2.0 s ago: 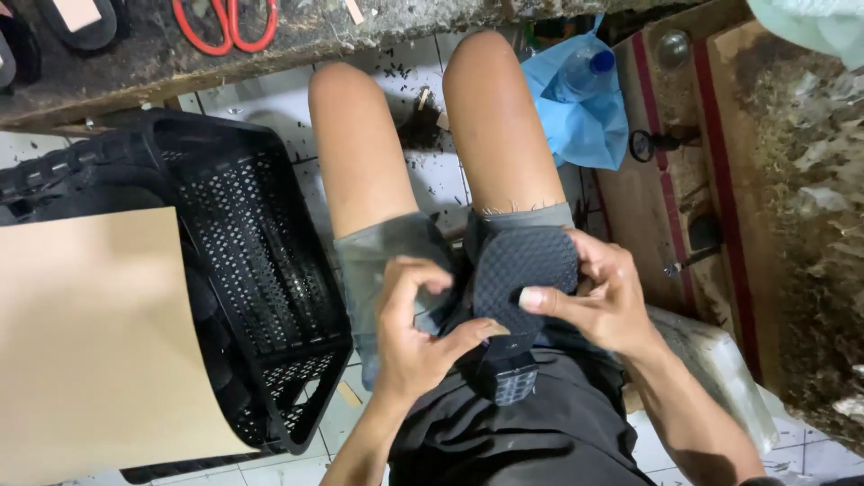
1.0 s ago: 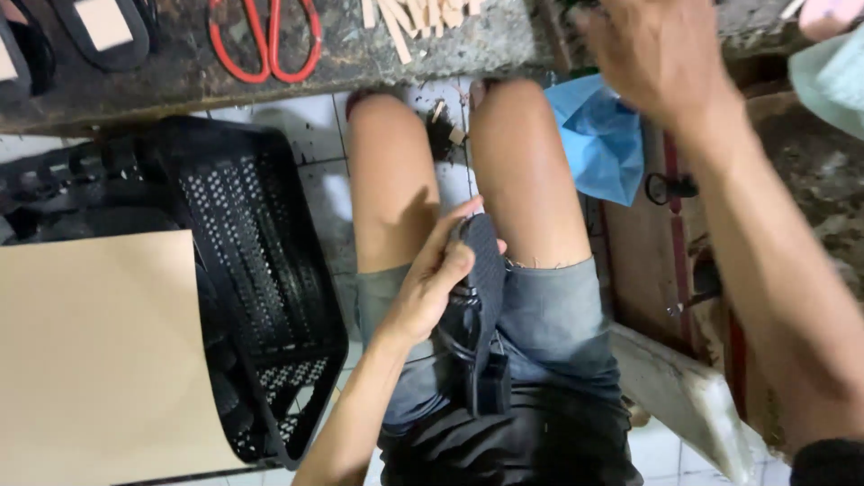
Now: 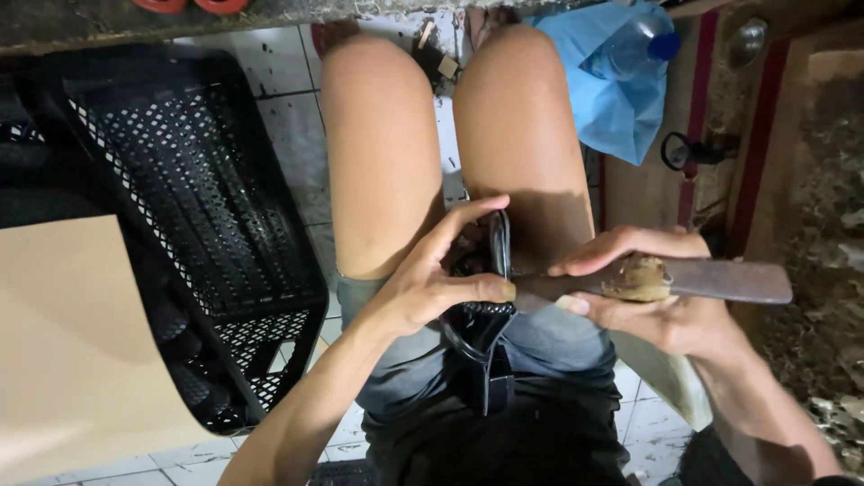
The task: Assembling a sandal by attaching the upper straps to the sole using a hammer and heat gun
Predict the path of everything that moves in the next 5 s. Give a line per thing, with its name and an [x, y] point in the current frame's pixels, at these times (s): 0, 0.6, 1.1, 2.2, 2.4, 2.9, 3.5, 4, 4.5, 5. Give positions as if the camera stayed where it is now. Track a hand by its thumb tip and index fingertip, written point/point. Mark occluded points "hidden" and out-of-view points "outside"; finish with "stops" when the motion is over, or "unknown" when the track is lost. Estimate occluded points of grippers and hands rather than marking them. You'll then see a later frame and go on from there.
black strappy heeled sandal: [491, 315] [504, 335] [508, 320] [516, 324] [530, 332] [534, 389] outside outside outside outside
cobbler's hammer: [643, 279] [668, 310] [663, 290] [682, 339] [694, 339] [780, 473] outside outside outside outside
left hand: [507, 294]/[503, 205] [513, 336]/[490, 214] [522, 319]/[498, 206] [532, 328]/[502, 210] [539, 342]/[512, 216] [555, 413]/[535, 304] outside/[553, 467] outside outside outside
right hand: [568, 309]/[571, 276] [608, 322]/[603, 292] [593, 326]/[595, 288] [613, 352]/[615, 314] [633, 342]/[631, 309] [678, 470]/[680, 422] outside outside outside outside

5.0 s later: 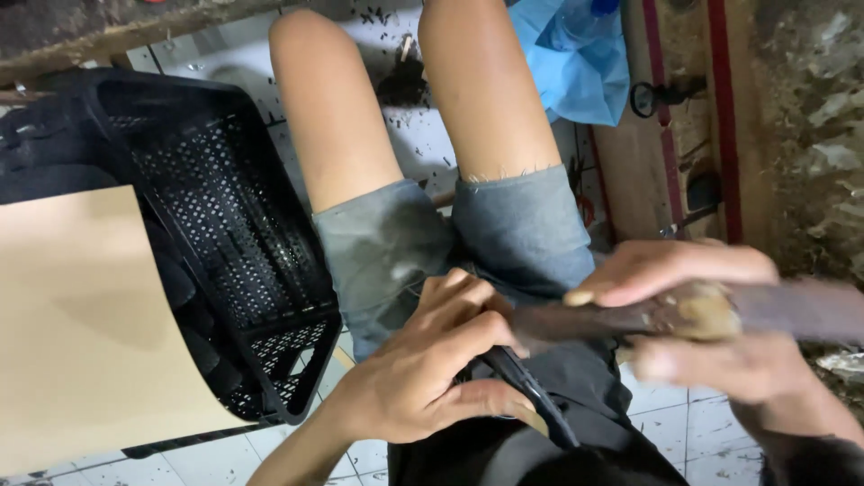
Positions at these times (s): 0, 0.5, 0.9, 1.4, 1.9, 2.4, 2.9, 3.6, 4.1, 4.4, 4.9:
black strappy heeled sandal: [513, 375] [467, 211] [452, 228] [449, 227] [441, 226] [439, 227] [440, 230] [443, 221] [444, 225] [441, 222] [444, 215]
cobbler's hammer: [699, 312] [587, 337] [682, 374] [616, 300] [600, 269] [581, 248] [598, 261] [593, 280] [586, 221] [558, 191] [544, 291]
left hand: [520, 404]/[512, 350] [488, 302]/[405, 235] [514, 330]/[495, 274] [488, 312]/[483, 274] [476, 317]/[459, 243] [484, 293]/[469, 234] [476, 303]/[463, 237] [492, 288]/[470, 257] [482, 275]/[469, 236] [481, 276]/[467, 237] [466, 311]/[462, 233]
right hand: [633, 380]/[608, 304] [519, 315]/[549, 298] [593, 372]/[598, 340] [555, 309]/[558, 292] [553, 290]/[541, 265] [538, 266]/[530, 254] [541, 284]/[534, 254] [537, 302]/[536, 274] [546, 246]/[537, 227] [517, 225]/[507, 214] [491, 311]/[505, 268]

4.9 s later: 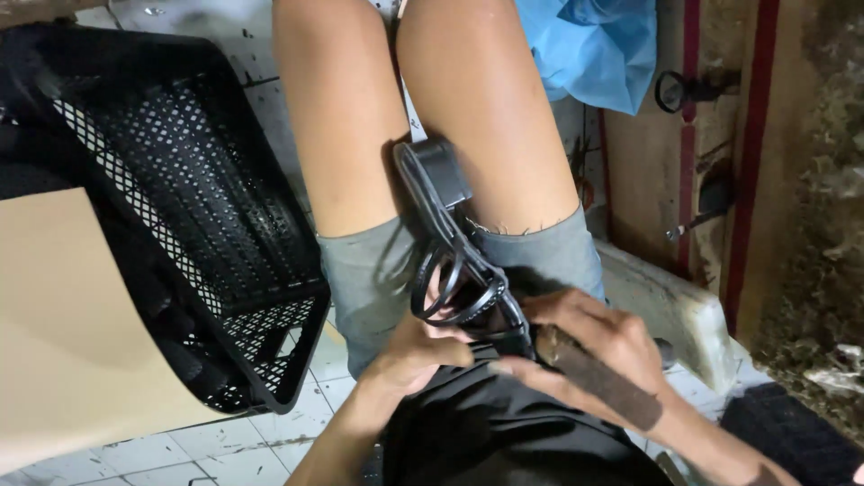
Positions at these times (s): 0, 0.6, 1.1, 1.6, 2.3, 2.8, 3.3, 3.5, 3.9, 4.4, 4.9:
black strappy heeled sandal: [456, 248] [459, 286] [460, 269] [465, 275] [472, 273] [467, 275] [463, 261] [464, 258] [464, 259] [462, 251] [458, 254]
cobbler's hammer: [567, 354] [601, 360] [596, 303] [618, 281] [621, 275] [609, 311] [589, 270] [577, 257] [602, 242] [586, 226] [581, 238]
left hand: [476, 357]/[472, 259] [464, 345]/[429, 205] [467, 326]/[439, 195] [474, 334]/[432, 200] [483, 331]/[451, 189] [461, 316]/[427, 168] [461, 298]/[439, 159] [463, 294]/[441, 155] [452, 272]/[435, 155] stops
right hand: [508, 372]/[523, 320] [539, 373]/[550, 328] [537, 324]/[536, 305] [562, 309]/[555, 283] [557, 318]/[552, 286] [551, 329]/[546, 300] [520, 287]/[523, 264] [513, 289]/[511, 257] [544, 265]/[543, 235] [531, 257]/[532, 231] [518, 266]/[516, 234]

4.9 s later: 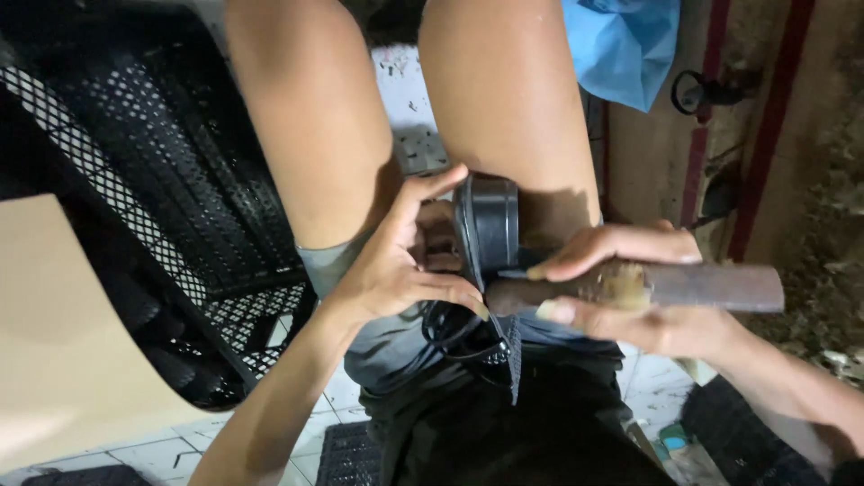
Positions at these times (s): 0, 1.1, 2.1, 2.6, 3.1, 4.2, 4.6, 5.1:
black strappy heeled sandal: [482, 285] [497, 305] [484, 277] [492, 312] outside outside outside outside
cobbler's hammer: [624, 286] [649, 303] [676, 264] [670, 233] outside outside outside outside
left hand: [476, 306]/[462, 171] [497, 296]/[482, 189] [441, 185]/[461, 178] [442, 227]/[464, 205] outside/[494, 449] outside outside outside
right hand: [552, 309]/[551, 275] [573, 319]/[578, 287] [580, 247]/[564, 224] [550, 256]/[549, 212] outside outside outside [739, 461]/[672, 408]

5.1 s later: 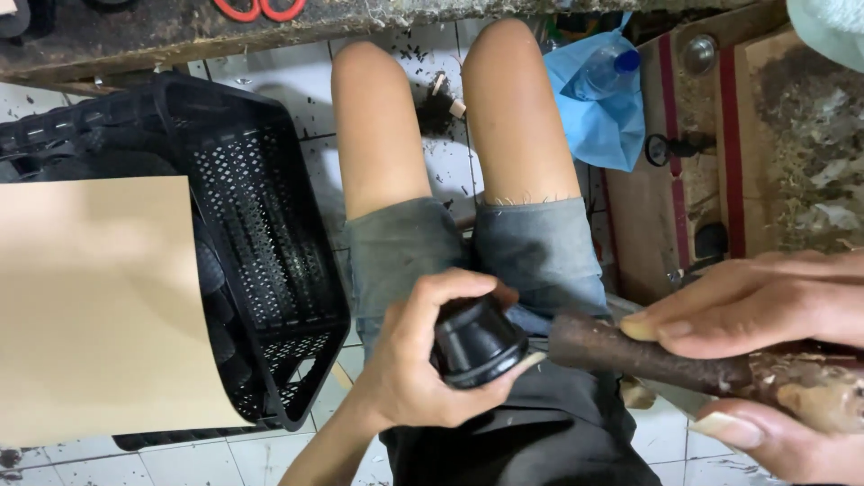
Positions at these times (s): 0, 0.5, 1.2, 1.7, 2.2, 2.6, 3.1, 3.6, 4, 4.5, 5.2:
black strappy heeled sandal: [478, 343] [496, 324] [488, 282] [498, 259] [495, 251] [493, 258] [493, 254] [483, 252] [482, 244] [477, 240] [455, 223]
cobbler's hammer: [802, 389] [667, 395] [693, 319] [587, 175] [571, 196] [567, 217] [609, 234] [568, 248] [580, 239] [562, 257] [603, 264]
left hand: [527, 364]/[487, 293] [542, 356]/[505, 276] [468, 202]/[512, 223] [461, 142]/[500, 166] [457, 137]/[489, 156] [459, 140]/[490, 161] [493, 237]/[480, 149] [487, 239]/[479, 150] [483, 235]/[478, 141] [482, 227]/[476, 136] [483, 282]/[459, 200]
right hand: [699, 350]/[643, 324] [581, 383]/[579, 348] [590, 319]/[594, 287] [524, 181]/[528, 169] [520, 197]/[515, 177] [526, 214]/[521, 193] [555, 243]/[555, 213] [526, 237]/[524, 224] [536, 232]/[538, 219] [521, 243]/[522, 231] [536, 281]/[556, 222]

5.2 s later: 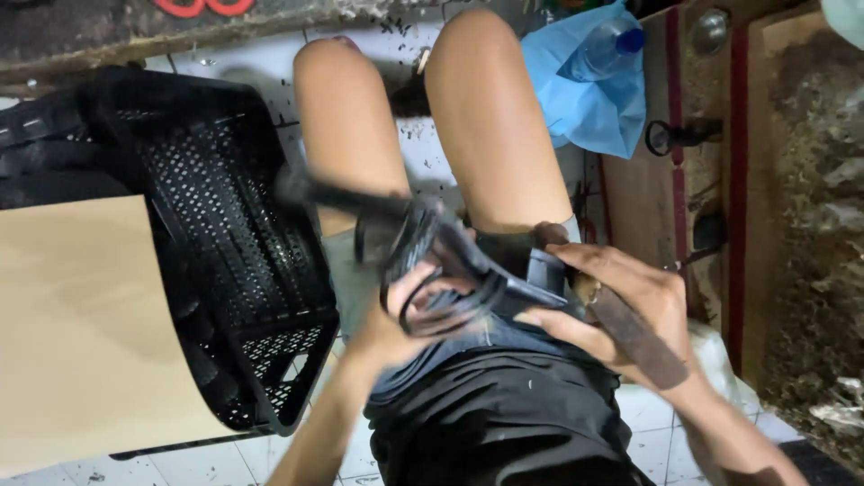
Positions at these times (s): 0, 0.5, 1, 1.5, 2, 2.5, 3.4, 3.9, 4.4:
black strappy heeled sandal: [439, 250] [474, 252] [490, 266] [490, 262] [498, 265] [492, 259] [482, 259] [458, 252] [430, 230]
cobbler's hammer: [599, 302] [631, 327] [602, 292] [604, 293] [611, 291] [615, 332] [604, 313] [587, 100] outside
left hand: [470, 314]/[444, 220] [479, 286]/[473, 241] [504, 301]/[486, 232] [500, 289]/[490, 240] [499, 302]/[494, 231] [496, 292]/[492, 236] [473, 258]/[491, 264] [442, 251]/[476, 259] [408, 235]/[449, 239]
right hand: [526, 318]/[549, 253] [573, 339]/[575, 284] [549, 312]/[544, 285] [548, 303]/[545, 279] [562, 300]/[555, 278] [555, 324]/[558, 305] [552, 292]/[555, 280] [551, 73]/[565, 40] unknown

